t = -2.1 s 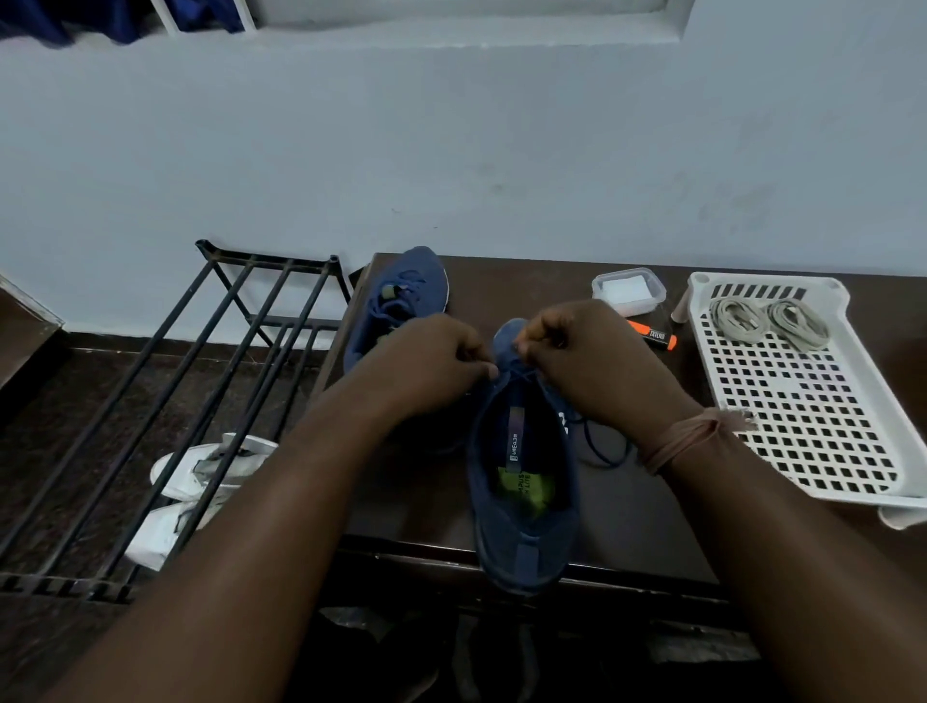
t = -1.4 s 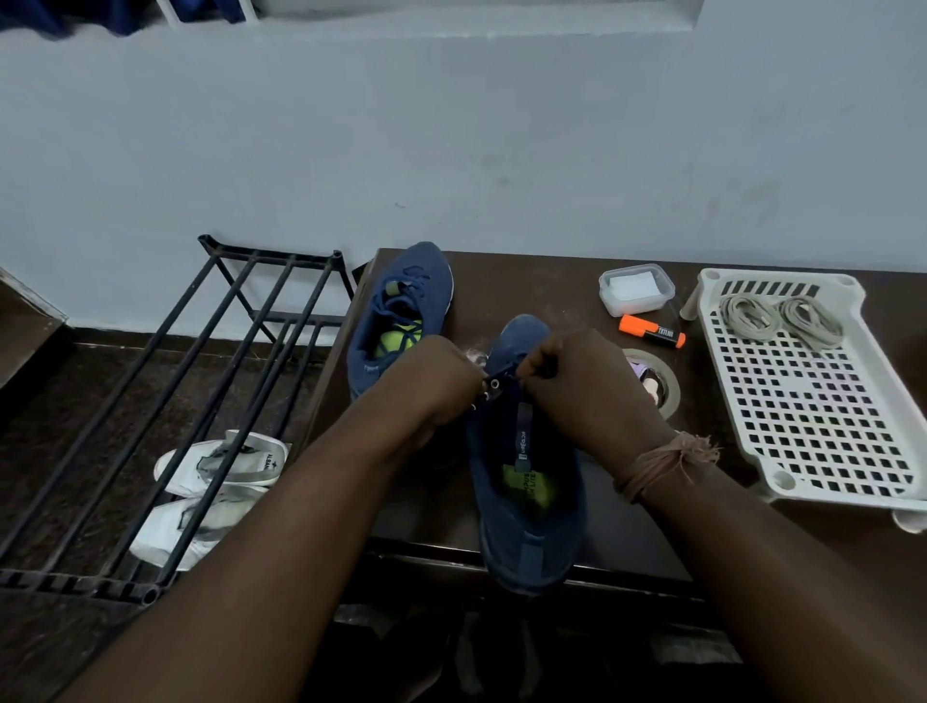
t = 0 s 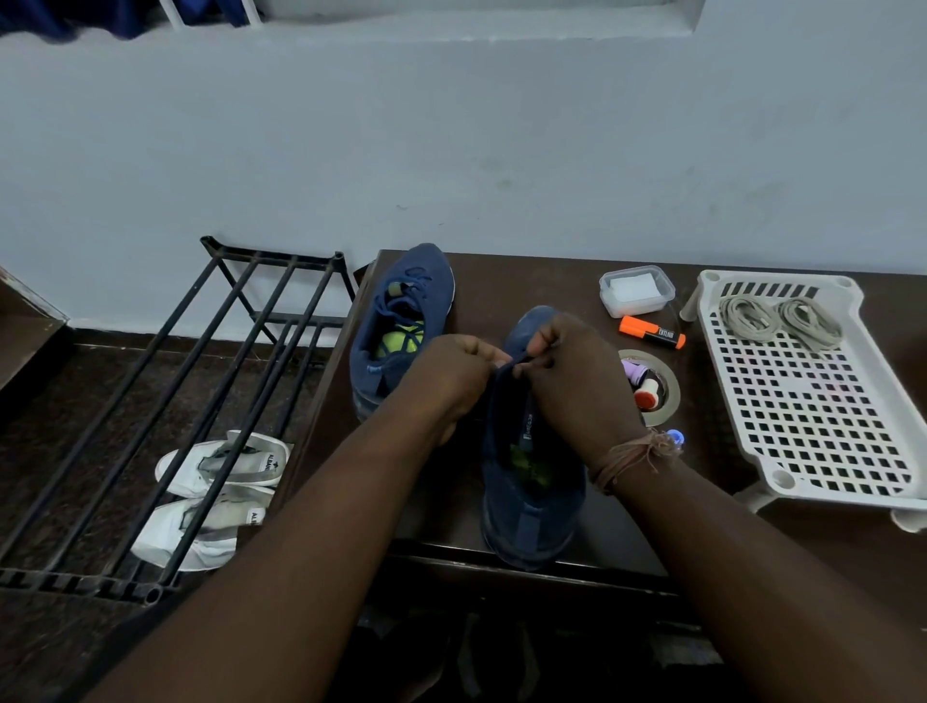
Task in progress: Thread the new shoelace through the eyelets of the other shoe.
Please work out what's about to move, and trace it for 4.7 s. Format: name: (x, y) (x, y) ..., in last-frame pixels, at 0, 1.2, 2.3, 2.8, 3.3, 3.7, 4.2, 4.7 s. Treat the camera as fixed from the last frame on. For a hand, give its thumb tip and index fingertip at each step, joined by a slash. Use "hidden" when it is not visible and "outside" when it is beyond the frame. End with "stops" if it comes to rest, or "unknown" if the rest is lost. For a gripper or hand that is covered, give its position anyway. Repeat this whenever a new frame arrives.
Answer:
navy blue shoelace: (517, 364) (515, 360) (513, 350) (494, 292) (538, 343) (524, 350) (554, 375) (558, 379)
left hand: (503, 369)/(511, 370) (507, 296)/(494, 341) (490, 270)/(499, 269) (421, 262)/(424, 244) (537, 352)/(548, 342) (515, 343)/(510, 301) (530, 358)/(527, 371) (538, 366)/(528, 381)
right hand: (526, 365)/(530, 361) (568, 392)/(574, 394) (539, 312)/(555, 340) (567, 322)/(554, 344) (546, 325)/(557, 358) (566, 353)/(559, 368) (569, 383)/(572, 383) (580, 384)/(574, 380)

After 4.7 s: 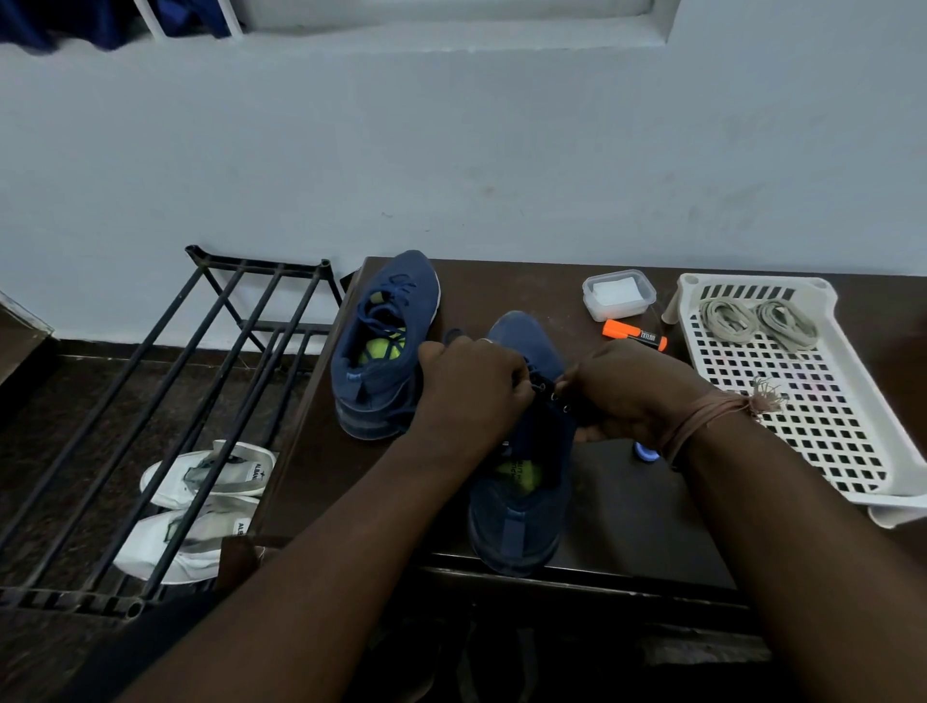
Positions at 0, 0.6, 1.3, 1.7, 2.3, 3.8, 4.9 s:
navy blue shoelace: (540, 383) (551, 364) (532, 377) (516, 373) (518, 375) (491, 376) (513, 375)
left hand: (520, 371)/(511, 385) (485, 332)/(501, 335) (472, 378)/(460, 399) (486, 366)/(467, 389) (430, 364)/(418, 378) (457, 376)/(453, 382) (504, 361)/(517, 380)
right hand: (562, 387)/(556, 384) (612, 307)/(603, 314) (607, 298)/(617, 307) (557, 378)/(596, 400) (618, 366)/(644, 374) (505, 379)/(522, 402) (525, 394)/(532, 398)

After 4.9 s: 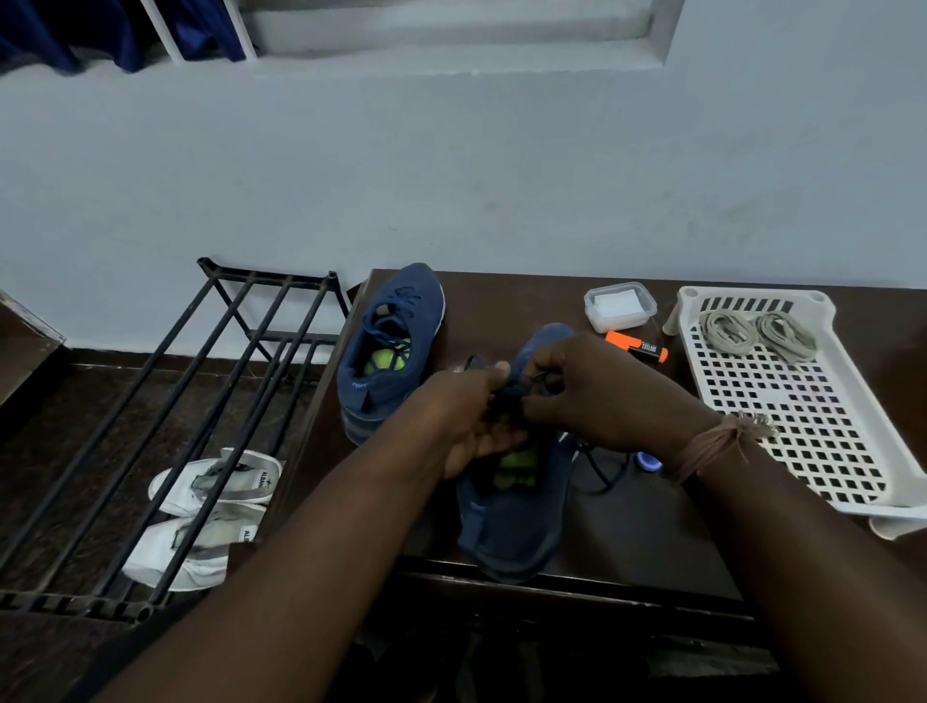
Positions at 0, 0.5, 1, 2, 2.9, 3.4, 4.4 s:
navy blue shoelace: (516, 386) (472, 364) (524, 377) (510, 374) (505, 375) (501, 377) (479, 382)
left hand: (507, 372)/(519, 390) (489, 398)/(509, 394) (482, 404)/(501, 383) (499, 387)/(514, 393) (487, 386)/(491, 397) (485, 386)/(490, 400) (444, 385)/(452, 383)
right hand: (527, 404)/(534, 408) (506, 366)/(482, 368) (561, 377)/(564, 367) (534, 383)/(526, 394) (523, 385)/(522, 384) (508, 405)/(509, 398) (504, 378)/(496, 391)

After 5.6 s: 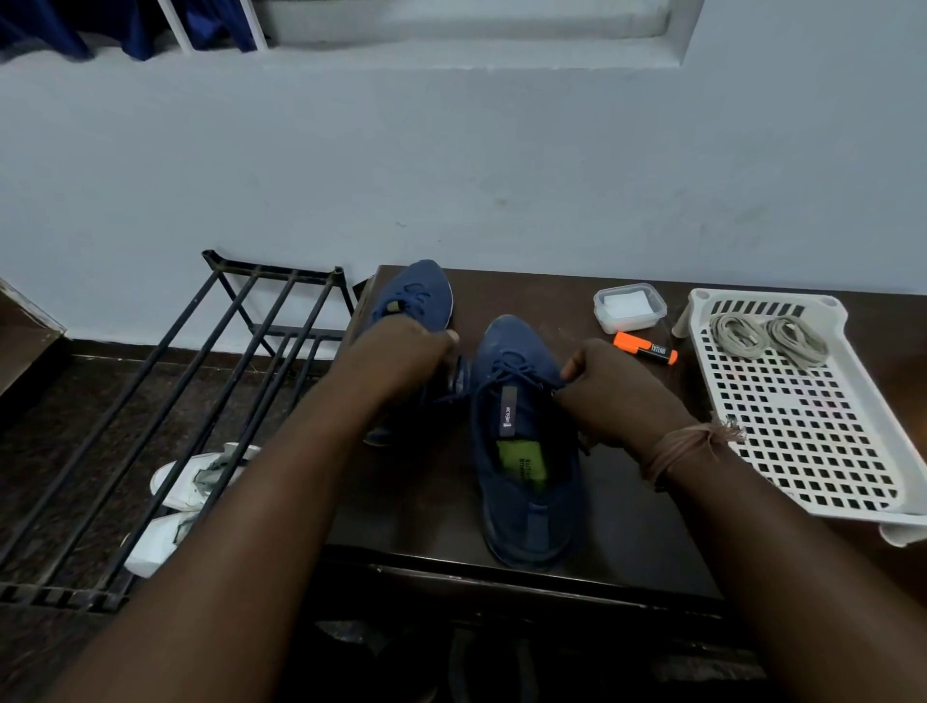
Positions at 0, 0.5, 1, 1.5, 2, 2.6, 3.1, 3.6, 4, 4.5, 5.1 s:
navy blue shoelace: (490, 377) (470, 362) (463, 374) (479, 368) (500, 370) (496, 368) (474, 305) (498, 347) (502, 352) (440, 257) (512, 369)
left hand: (451, 353)/(432, 368) (435, 288)/(448, 338) (407, 265)/(420, 310) (468, 323)/(456, 370) (475, 385)/(472, 370) (473, 335)/(475, 337) (438, 274)/(449, 244) (474, 299)/(487, 267) (493, 332)/(488, 337) (494, 326)/(481, 332) (491, 335)/(482, 333)
right hand: (563, 393)/(564, 379) (522, 416)/(554, 418) (538, 409)/(547, 387) (567, 393)/(567, 381) (560, 393)/(557, 377) (541, 379)/(541, 369) (510, 335)/(489, 344) (537, 348)/(525, 363) (526, 344)/(542, 340) (520, 415)/(529, 405) (535, 407)/(553, 403)

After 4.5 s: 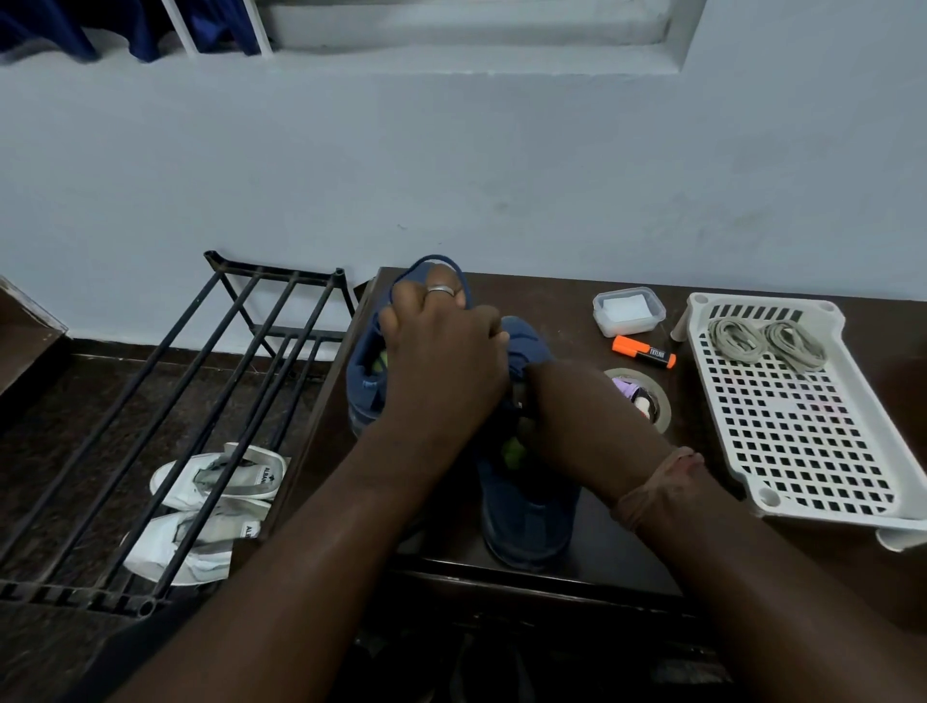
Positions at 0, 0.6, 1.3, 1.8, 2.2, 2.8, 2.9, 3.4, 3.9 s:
navy blue shoelace: (440, 259) (512, 371) (525, 377) (513, 373) stops
left hand: (493, 328)/(481, 334) (491, 337)/(482, 335) (503, 368)/(512, 379) (498, 384)/(494, 386) (491, 383)/(486, 382) (495, 370)/(486, 377) (496, 371)/(488, 379) (497, 379)/(491, 404) (530, 381)/(491, 402)
right hand: (519, 417)/(528, 407) (534, 409)/(551, 406) (538, 404)/(550, 413) (509, 398)/(519, 418) (518, 396)/(523, 377) (550, 399)/(551, 387) (550, 398)/(550, 387) (535, 391)/(537, 376) (532, 388)/(524, 387)

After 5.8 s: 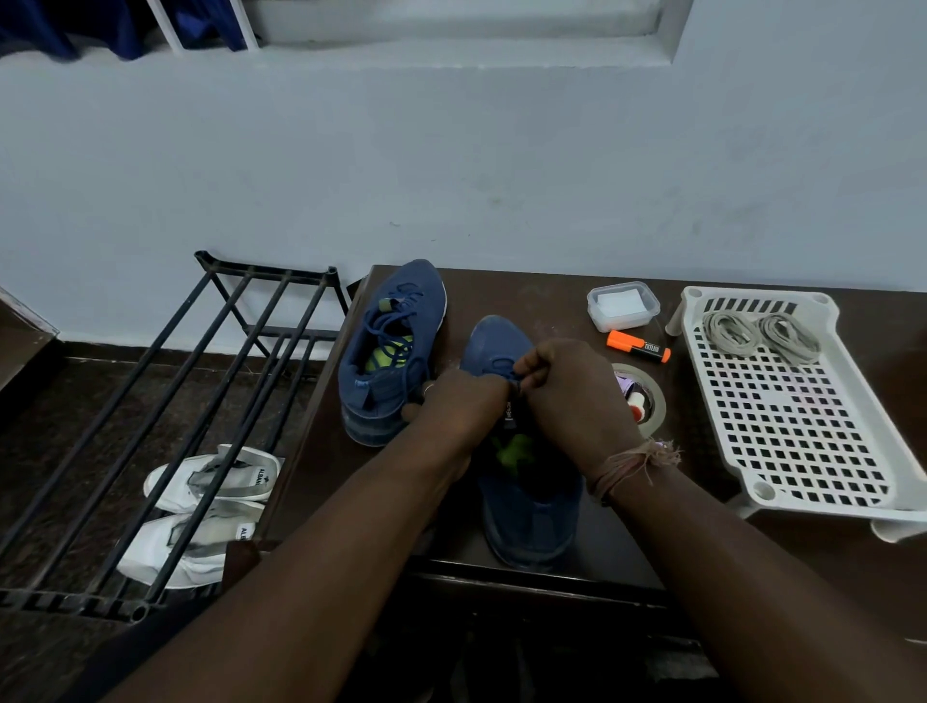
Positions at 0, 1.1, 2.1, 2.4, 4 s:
left hand: (511, 392)/(492, 395) (504, 405)/(512, 393) (509, 389)/(505, 390) (505, 391)/(505, 390) (453, 395)/(459, 398)
right hand: (534, 381)/(516, 375) (527, 372)/(512, 374) (551, 370)/(549, 383) (542, 370)/(534, 370) (536, 386)/(587, 403)

